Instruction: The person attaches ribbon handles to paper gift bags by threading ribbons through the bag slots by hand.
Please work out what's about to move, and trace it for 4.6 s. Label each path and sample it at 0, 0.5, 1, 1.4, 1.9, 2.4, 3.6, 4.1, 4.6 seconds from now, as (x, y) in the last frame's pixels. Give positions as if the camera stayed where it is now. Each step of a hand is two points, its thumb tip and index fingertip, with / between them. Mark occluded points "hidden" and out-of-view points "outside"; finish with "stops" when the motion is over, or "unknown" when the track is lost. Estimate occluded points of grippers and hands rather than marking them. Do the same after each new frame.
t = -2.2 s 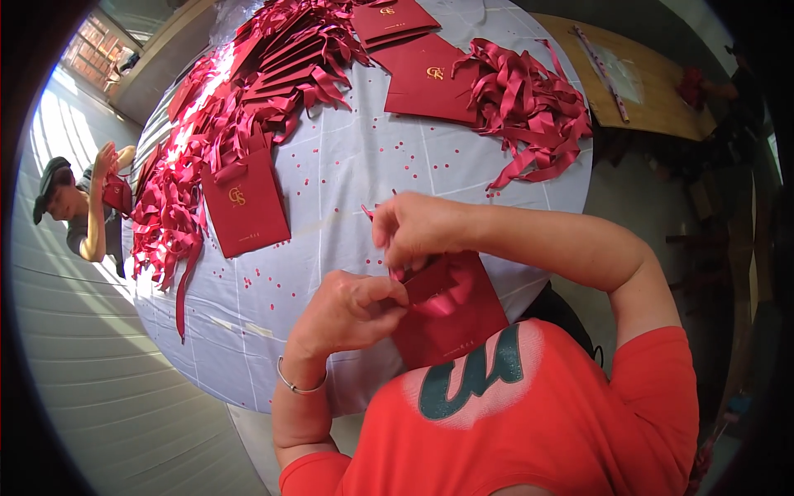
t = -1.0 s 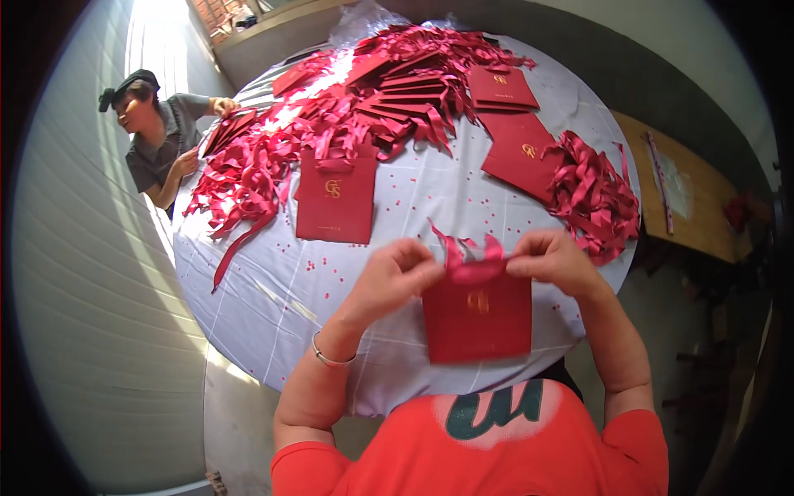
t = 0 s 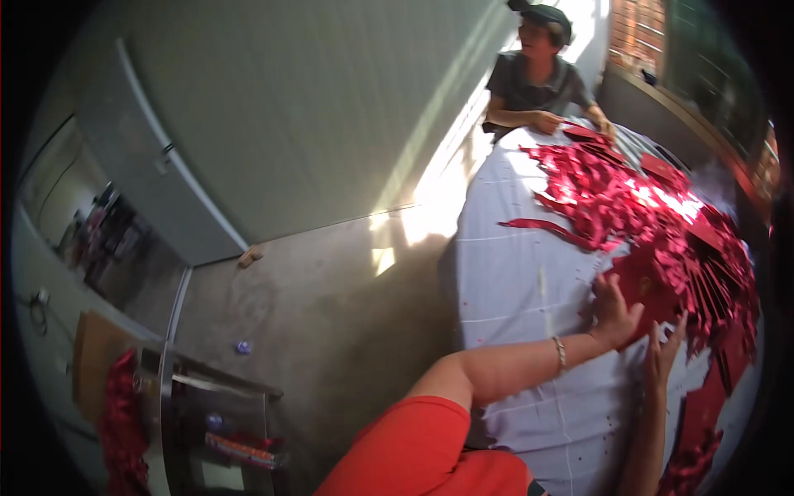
red paper gift bag: (643, 288) (637, 287) (640, 282) (640, 285) (638, 285) (634, 286) (630, 285) (622, 284) (632, 296)
left hand: (635, 305)/(612, 271) (654, 328)/(634, 289) (638, 344)/(638, 294) (639, 336)/(639, 299) (644, 341)/(646, 301) (647, 340)/(646, 315) (646, 343)/(646, 321) (625, 350)/(631, 323) (619, 359)/(639, 330)
right hand: (657, 324)/(683, 309) (657, 320)/(655, 295) (647, 324)/(680, 303) (648, 323)/(679, 302) (653, 322)/(682, 305) (656, 322)/(674, 310) (649, 319)/(672, 305) (699, 312)/(680, 304) unknown

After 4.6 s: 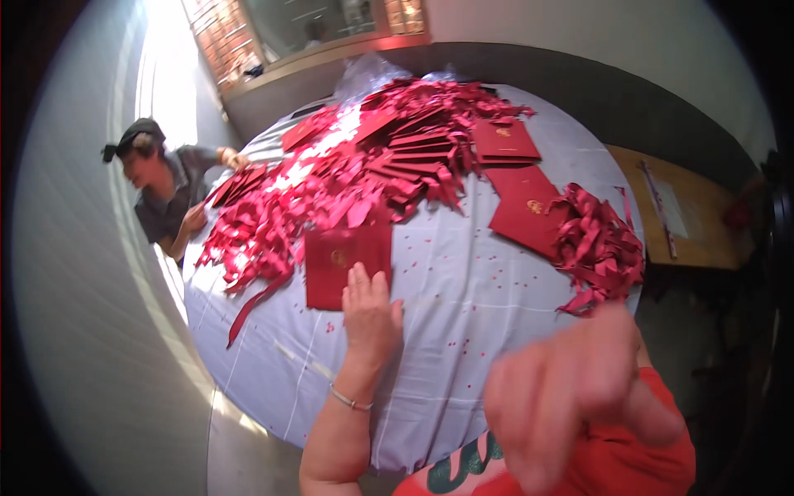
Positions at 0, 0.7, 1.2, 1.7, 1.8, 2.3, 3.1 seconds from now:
red paper gift bag: (527, 213) (527, 213) (482, 250) (462, 372) (462, 375) (460, 379) (455, 380)
left hand: (397, 303)/(377, 272) (389, 305)/(376, 279) (390, 302)/(382, 278) (451, 338)/(448, 333) (455, 345)/(453, 340) (449, 336)/(439, 330) (446, 337)/(438, 335)
right hand: (696, 407)/(599, 393) (507, 281)/(520, 215) (494, 292)/(483, 249) (480, 398)/(455, 376) (483, 402)/(455, 379) (560, 272)/(552, 261) (565, 236)/(565, 234)

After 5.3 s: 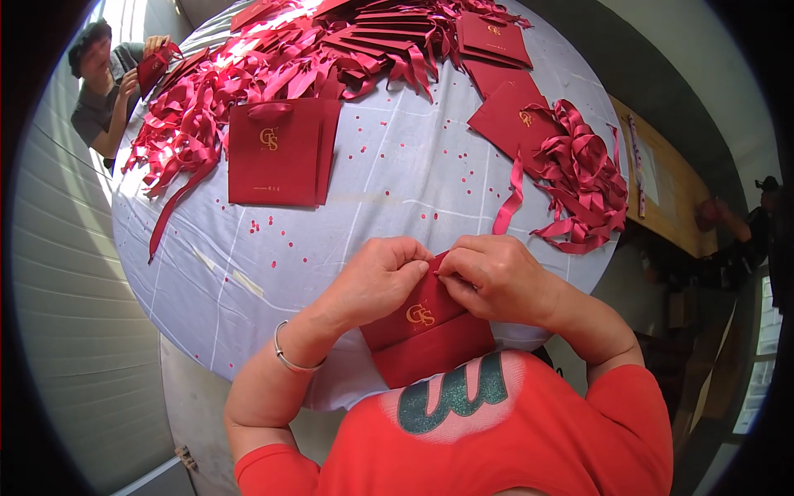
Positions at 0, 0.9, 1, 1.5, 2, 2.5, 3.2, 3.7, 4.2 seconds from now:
red paper gift bag: (424, 325) (439, 332) (439, 331) stops
red satin ribbon: (509, 208) (503, 272) (496, 274) (496, 275) (464, 263) (451, 264) (511, 266) (491, 284) (432, 246)
left hand: (422, 264)/(430, 270) (456, 282)/(449, 272) (455, 289)/(445, 270) (460, 288)/(449, 271) (444, 278)/(437, 267) (435, 273)/(431, 261) (438, 270)/(433, 264) (409, 268)/(422, 248) (400, 282)/(409, 272)
right hand: (448, 278)/(451, 272) (455, 256)/(448, 254) (456, 265)/(447, 264) (455, 273)/(435, 267) (411, 200)/(412, 184) (466, 262)/(465, 246) (605, 334)/(583, 253) (515, 274)/(506, 248) (461, 272)/(454, 259)

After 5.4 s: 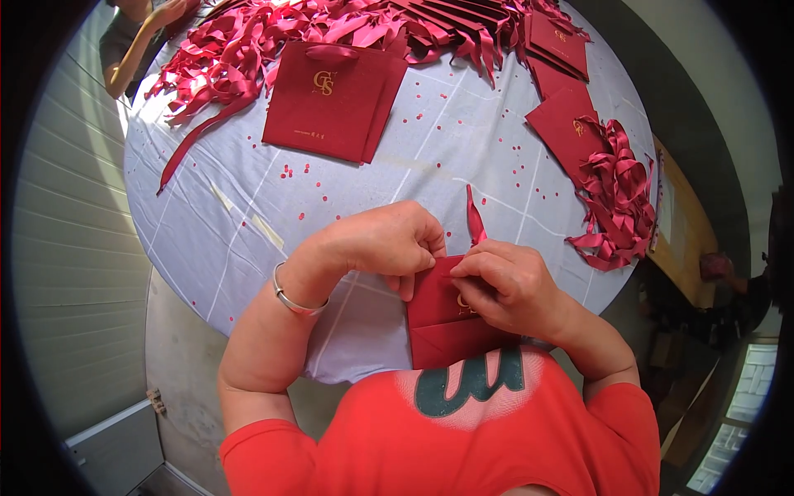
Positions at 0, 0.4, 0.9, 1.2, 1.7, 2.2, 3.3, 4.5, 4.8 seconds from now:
red paper gift bag: (457, 315) (454, 317) (459, 321) (474, 318) (472, 319) (484, 317) (472, 312) (443, 313) (439, 312)
red satin ribbon: (475, 223) (475, 224) (474, 219) (482, 246) (469, 279) (474, 329) (470, 277) (461, 261) (453, 252)
left hand: (426, 265)/(434, 270) (428, 264)/(436, 270) (426, 266)/(436, 275) (439, 279)/(453, 264) (436, 281)/(451, 276) (440, 293)/(456, 293) (432, 273)/(436, 265) (422, 251)/(422, 243) (415, 254)/(426, 246)
right hand: (464, 282)/(464, 272) (459, 281)/(461, 276) (446, 276)/(454, 265) (495, 290)/(470, 242) (499, 257)/(471, 238) (455, 272)/(435, 265) (515, 234)/(515, 230) (481, 201)/(489, 197) (460, 190)/(460, 179)

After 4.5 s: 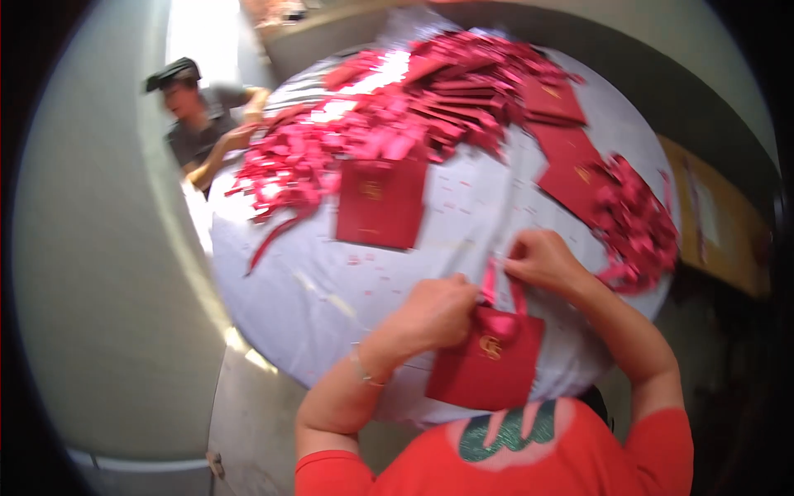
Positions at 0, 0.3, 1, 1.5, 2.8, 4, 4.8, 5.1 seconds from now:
red satin ribbon: (499, 316) (496, 308) (499, 295) (496, 321) (492, 330) (498, 328) (496, 325) (495, 321)
left hand: (463, 310)/(463, 305) (459, 315)/(468, 308) (452, 311)/(457, 301) (466, 306)/(474, 297) (502, 379)/(503, 343) (508, 377)/(504, 351) (504, 378)/(503, 359) (506, 388)/(502, 363)
right hand: (509, 264)/(517, 259) (491, 258)/(491, 250) (492, 244)/(497, 251) (511, 249)/(513, 248) (527, 268)/(524, 266) (542, 264)/(533, 260) (528, 252)/(522, 243) (528, 253)/(521, 245)

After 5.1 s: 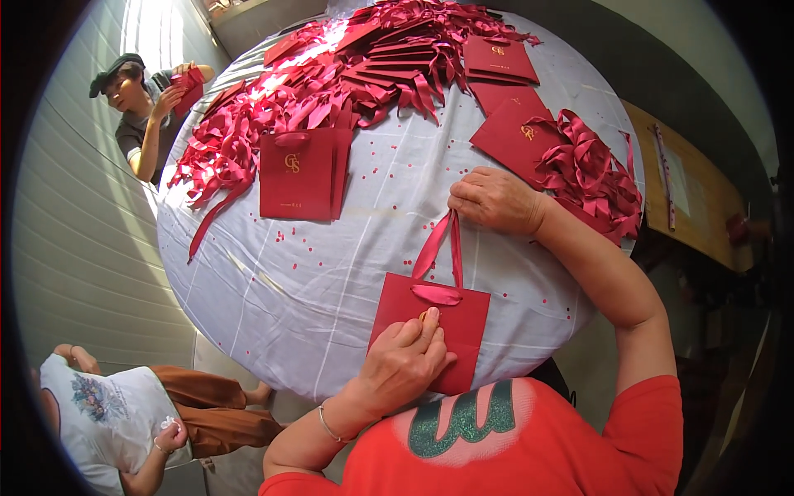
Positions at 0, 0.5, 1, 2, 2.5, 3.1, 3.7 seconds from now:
red paper gift bag: (431, 331) (443, 306) (432, 320) (431, 310) stops
red satin ribbon: (437, 288) (459, 276) (377, 258) (457, 243) stops
left hand: (448, 361)/(440, 335) (453, 395)/(434, 330) (406, 338)/(403, 290) unknown
right hand: (466, 213)/(457, 204) (476, 224)/(476, 212) (419, 177)/(423, 161) (539, 236)/(536, 233) (504, 233)/(509, 226) (510, 256)/(517, 244) (470, 232)/(490, 205)

